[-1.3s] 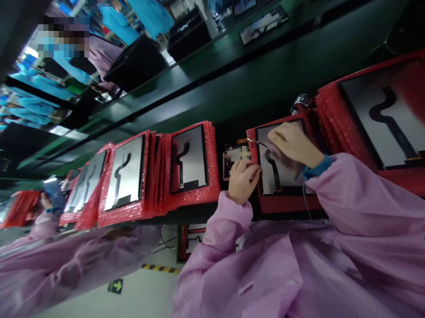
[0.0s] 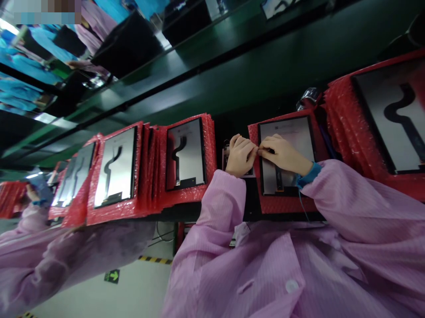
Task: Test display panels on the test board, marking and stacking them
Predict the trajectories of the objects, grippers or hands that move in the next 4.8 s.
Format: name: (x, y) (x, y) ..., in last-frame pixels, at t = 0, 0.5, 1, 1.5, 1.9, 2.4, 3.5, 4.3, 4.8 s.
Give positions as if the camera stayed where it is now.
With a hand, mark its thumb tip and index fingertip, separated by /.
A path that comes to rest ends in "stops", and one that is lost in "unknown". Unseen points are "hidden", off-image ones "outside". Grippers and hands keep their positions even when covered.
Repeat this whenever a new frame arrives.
display panel with black flex cable: (287, 156) (283, 157) (284, 155) (271, 154) (182, 157) stops
red bubble wrap sleeve: (289, 163) (286, 165) (288, 163) (272, 158) (186, 161) stops
display panel with black flex cable: (402, 115) (402, 115) (402, 115) (402, 115) (402, 115) (402, 115) (402, 115) (374, 126) (295, 164)
red bubble wrap sleeve: (395, 124) (395, 124) (395, 124) (395, 124) (395, 124) (395, 124) (416, 139) (380, 151) (297, 172)
orange test ribbon cable: (256, 148) (241, 124) stops
left hand: (256, 146)/(254, 154) (262, 175)/(251, 156) (281, 196)/(263, 168) (242, 178)/(236, 174) (167, 168)/(164, 173) (165, 183)/(159, 177) (344, 191)/(340, 181) (350, 169)/(328, 147) (282, 189)/(274, 173)
right hand: (257, 151)/(261, 155) (286, 119)/(282, 115) (297, 106)/(288, 109) (329, 82)/(311, 85) (310, 101)/(317, 76) (303, 110)/(311, 84) (389, 181)/(395, 180) outside (337, 192)/(340, 177)

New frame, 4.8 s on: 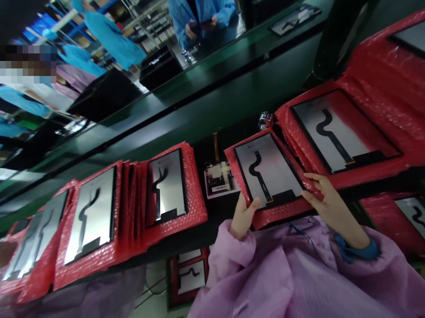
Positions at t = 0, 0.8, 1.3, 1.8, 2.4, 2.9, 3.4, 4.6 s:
red bubble wrap sleeve: (271, 178) (268, 173) (266, 169) stops
blue pen: hidden (287, 149) (303, 204) (322, 192) (296, 193) (381, 175) (412, 146) (311, 202)
blue pen cap: hidden hidden (278, 220) (247, 205) (251, 201) (251, 201) (250, 201) (280, 218)
left hand: (260, 196)/(253, 184) (253, 194)/(246, 179) (281, 222)/(284, 229) (246, 206)/(250, 213) (252, 203)/(254, 207) (253, 202)/(254, 206) (253, 203)/(254, 206) (281, 223)/(285, 220)
right hand: (302, 189)/(303, 176) (291, 163)/(295, 160) (280, 206)/(284, 219) (296, 185)/(293, 186) (271, 186)/(281, 195) (339, 163)/(356, 162) (358, 142)/(376, 152) (282, 193)/(288, 213)

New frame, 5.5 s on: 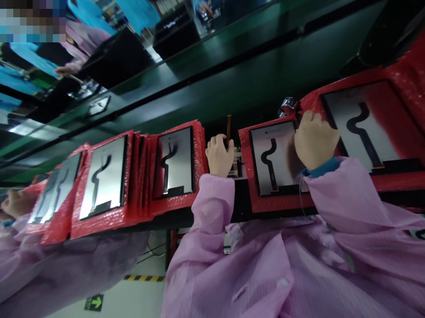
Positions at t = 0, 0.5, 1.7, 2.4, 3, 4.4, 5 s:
blue pen: (309, 156) (303, 135) stops
orange test ribbon cable: (229, 125) (224, 131) (237, 137) hidden hidden hidden (245, 155)
left hand: (229, 142)/(227, 140) (228, 135)/(218, 121) (237, 137)/(241, 143) (251, 151)/(246, 158) stops
right hand: (298, 127)/(301, 120) (265, 164)/(266, 138) (248, 154)/(258, 161) (255, 153)/(258, 158) (254, 154)/(258, 160) stops

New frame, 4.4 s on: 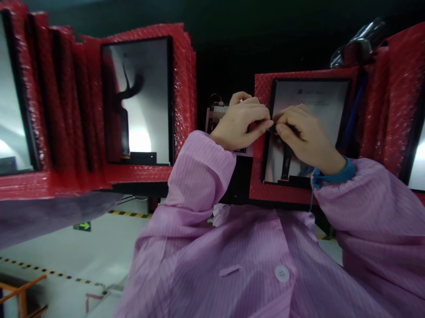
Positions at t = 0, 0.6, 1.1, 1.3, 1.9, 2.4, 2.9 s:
display panel with black flex cable: (306, 133) (306, 133) (306, 133) (306, 133) (302, 136) (310, 132) (241, 126)
orange test ribbon cable: hidden (262, 123) (257, 102) (257, 102) (257, 102) (257, 102) hidden
left hand: (277, 122)/(264, 130) (272, 122)/(264, 127) (239, 147)/(241, 135) (240, 147)/(246, 132) (266, 169)/(275, 157) (264, 165)/(267, 163) (221, 132)/(253, 113)
right hand: (275, 125)/(279, 134) (274, 126)/(277, 135) (298, 111)/(281, 114) (310, 111)/(290, 111) (328, 180)/(333, 163) (376, 222)/(389, 183) (255, 183)/(262, 145)

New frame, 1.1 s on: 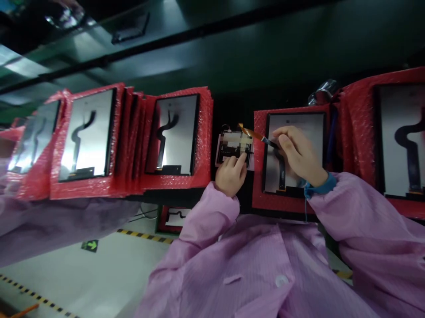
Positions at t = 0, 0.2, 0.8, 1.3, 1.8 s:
display panel with black flex cable: (294, 155) (294, 155) (294, 154) (296, 150) (244, 147)
left hand: (242, 163)/(245, 154) (244, 164)/(249, 151) (265, 180)/(271, 170) (262, 176)/(265, 175) (228, 149)/(250, 137)
right hand: (281, 135)/(272, 137) (288, 135)/(278, 135) (316, 188)/(321, 175) (339, 210)/(344, 181) (252, 186)/(259, 160)

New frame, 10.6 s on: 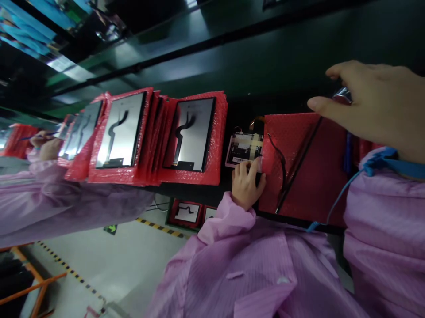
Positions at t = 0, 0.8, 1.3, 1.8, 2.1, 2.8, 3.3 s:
display panel with black flex cable: (300, 159) (310, 167) (301, 160) (297, 159) stops
orange test ribbon cable: (260, 119) (260, 119) (260, 119) (260, 119) (267, 141) stops
left hand: (262, 173)/(258, 160) (268, 172)/(265, 157) (261, 163)/(272, 151) (262, 149)/(264, 150) (265, 132)/(263, 141) (267, 137)/(262, 148) (265, 134)/(260, 144)
right hand: (307, 104)/(327, 74) (347, 113)/(384, 54) (338, 124)/(355, 92) (290, 134)/(291, 130) (268, 148)/(268, 150) (268, 147)/(273, 152) (266, 145)/(272, 152)

